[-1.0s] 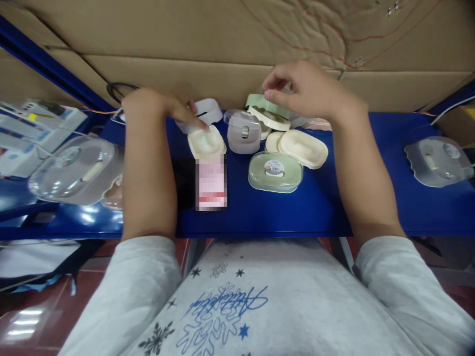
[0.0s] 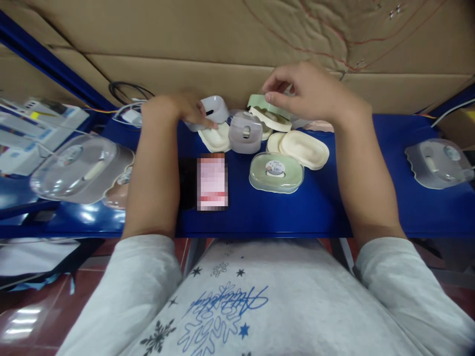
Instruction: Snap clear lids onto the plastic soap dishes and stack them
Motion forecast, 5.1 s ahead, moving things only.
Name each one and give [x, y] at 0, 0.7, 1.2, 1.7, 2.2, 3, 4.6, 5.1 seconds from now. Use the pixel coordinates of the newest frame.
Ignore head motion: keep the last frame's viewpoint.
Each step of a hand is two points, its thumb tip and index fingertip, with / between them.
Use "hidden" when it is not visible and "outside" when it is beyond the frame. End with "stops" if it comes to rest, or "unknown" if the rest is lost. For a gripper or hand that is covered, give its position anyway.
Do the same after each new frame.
clear lid with sticker: [276, 169] [276, 169] [277, 176] [309, 148] [303, 167] stops
green soap dish body: [276, 176] [276, 176] [276, 176] [278, 178] [275, 180] [268, 169] [286, 87] [286, 87]
cream drip tray: hidden hidden hidden hidden [267, 196] [277, 203] [224, 104] [207, 103]
right hand: [269, 99]/[264, 99] [277, 90]/[272, 89] [280, 194]/[261, 171] [303, 168]/[290, 144] [281, 198]/[272, 177] [281, 187]/[270, 176] [327, 123]/[328, 101] [319, 152]/[316, 130]

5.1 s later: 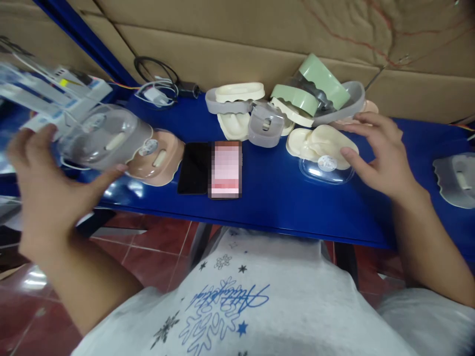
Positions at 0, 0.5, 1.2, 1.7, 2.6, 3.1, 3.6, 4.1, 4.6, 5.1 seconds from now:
gray soap dish body: [108, 142] [167, 155] [224, 101] [188, 79] [211, 59] [245, 74] stops
clear lid with sticker: [100, 133] [166, 143] [266, 59] [271, 93] hidden hidden hidden hidden hidden hidden
pink soap dish body: [157, 159] [157, 159] [157, 159] [157, 159] [157, 159] [157, 159] [157, 159] [157, 159] [159, 154] [230, 148]
clear lid with sticker: [149, 153] [149, 153] [149, 153] [149, 153] [149, 153] [149, 153] [149, 153] [149, 153] [149, 151] [207, 149]
right hand: [341, 152]/[342, 128] [317, 175]/[326, 135] [264, 85]/[261, 52] [250, 98]/[259, 68] [235, 74]/[227, 73] [252, 80]/[242, 65] [296, 122]/[282, 109] [341, 149]/[328, 135] [348, 159]/[340, 147] [327, 170]/[319, 151]

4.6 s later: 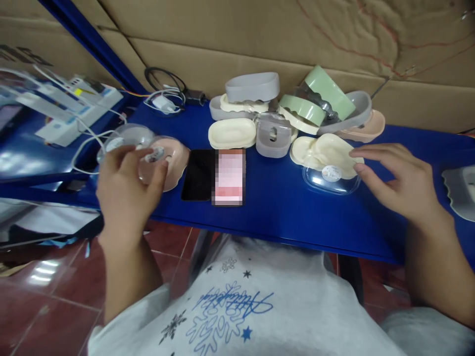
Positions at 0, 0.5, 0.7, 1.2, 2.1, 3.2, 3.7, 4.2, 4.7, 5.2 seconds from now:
pink soap dish body: [165, 164] [231, 163] [280, 162] [314, 171] [329, 171] [305, 171] [305, 170] [306, 172] [295, 43] [298, 62]
clear lid with sticker: [156, 158] [211, 160] [252, 162] [285, 129] [289, 80] [290, 93] [290, 93] [290, 93] hidden hidden
cream drip tray: hidden hidden hidden hidden hidden [310, 184] [307, 197] [314, 190] [429, 100] [350, 65]
right hand: [354, 171]/[345, 158] [332, 181]/[324, 162] [313, 218]/[315, 152] [341, 161]/[333, 142] [346, 147]/[332, 144] [298, 210]/[302, 190] [303, 220]/[307, 212] [304, 211]/[346, 165] [418, 118]/outside [347, 71]/[358, 41]

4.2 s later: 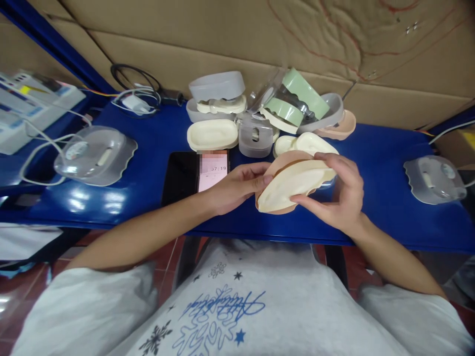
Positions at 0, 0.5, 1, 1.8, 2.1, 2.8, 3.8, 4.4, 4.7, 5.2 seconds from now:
clear lid with sticker: [314, 172] [314, 172] [314, 172] [314, 172] [309, 172] [325, 149] stops
pink soap dish body: [286, 168] [265, 43] [275, 62] [273, 69] stops
cream drip tray: [295, 185] [383, 100] [322, 69] [319, 88] stops
gray soap dish body: [99, 156] [99, 156] [99, 156] [99, 156] [115, 153] [115, 145] [191, 74] [232, 74] [230, 73] [235, 70]
clear lid with sticker: [88, 152] [88, 152] [88, 152] [88, 152] [105, 146] [99, 144] [169, 67] [227, 64] [226, 64] [207, 16]
cream drip tray: hidden hidden hidden hidden hidden [130, 151] [258, 195] [268, 192] [268, 190] [275, 186]
left hand: [276, 181]/[284, 177] [267, 97]/[262, 81] [273, 90]/[272, 69] [128, 138]/[93, 91] [139, 170]/[123, 132] [123, 169]/[94, 124] [181, 103]/[156, 54] [230, 71]/[228, 50] [235, 76]/[236, 55] [206, 18]/[203, 0]
right hand: [288, 206]/[322, 160] [377, 115]/[436, 70] [320, 74]/[327, 47] [297, 187]/[293, 160] [305, 184]/[297, 160] [319, 162]/[310, 144] [273, 214]/[262, 201] [279, 207]/[270, 199] [279, 206]/[272, 197] [285, 201]/[280, 196]

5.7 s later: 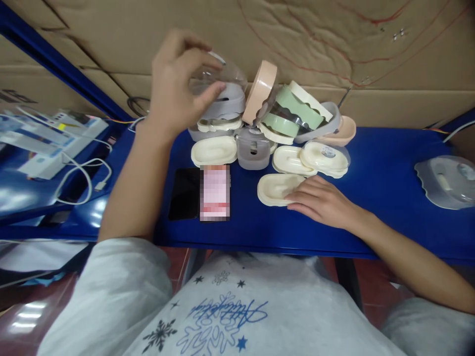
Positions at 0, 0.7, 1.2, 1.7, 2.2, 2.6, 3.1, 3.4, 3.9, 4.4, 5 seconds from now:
gray soap dish body: [224, 110] [202, 119] [193, 123] [187, 126] [190, 122] [189, 117] [180, 125] stops
gray soap dish body: [225, 99] [199, 111] [190, 115] [183, 118] [187, 113] [186, 110] [178, 116] stops
clear lid with sticker: [217, 77] [222, 109] [219, 118] stops
cream drip tray: [282, 190] [283, 190] [284, 189] [284, 189] [307, 156] [319, 36] [261, 102] stops
left hand: [230, 88]/[225, 67] [219, 90]/[216, 77] [212, 111]/[204, 91] [199, 112]/[194, 101] [185, 123]/[182, 108] [191, 130]/[186, 113] [206, 138]/[202, 125] [223, 149]/[220, 148] [259, 215]/[271, 195] [277, 227]/[271, 232] [288, 252]/[279, 259]
right hand: [290, 208]/[286, 201] [290, 208]/[285, 202] [291, 208]/[285, 202] [292, 207]/[286, 202] [314, 179]/[309, 171] [312, 70]/[318, 48] [266, 128]/[259, 122] [298, 206]/[290, 205] [291, 208]/[282, 196] [274, 223]/[279, 228] [273, 255]/[291, 248]

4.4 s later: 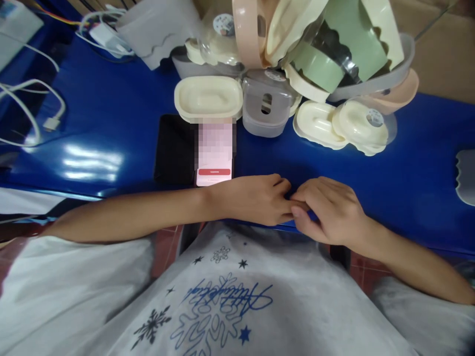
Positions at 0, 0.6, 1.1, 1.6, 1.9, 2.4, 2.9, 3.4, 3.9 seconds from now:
gray soap dish body: [466, 176] [466, 176] [466, 176] [430, 176] [327, 195] [313, 194] [311, 190] [312, 187] [310, 169]
clear lid with sticker: hidden hidden hidden [452, 166] [340, 188] [424, 57] outside [391, 25] [391, 25]
left hand: [289, 206]/[281, 210] [298, 234]/[285, 238] [286, 208]/[296, 201] [285, 209]/[294, 202] [287, 209]/[302, 211] [292, 212]/[304, 203] [292, 200]/[300, 202] [290, 196]/[301, 200] [297, 185]/[307, 177]
right hand: [292, 204]/[294, 208] [287, 239]/[303, 231] unknown

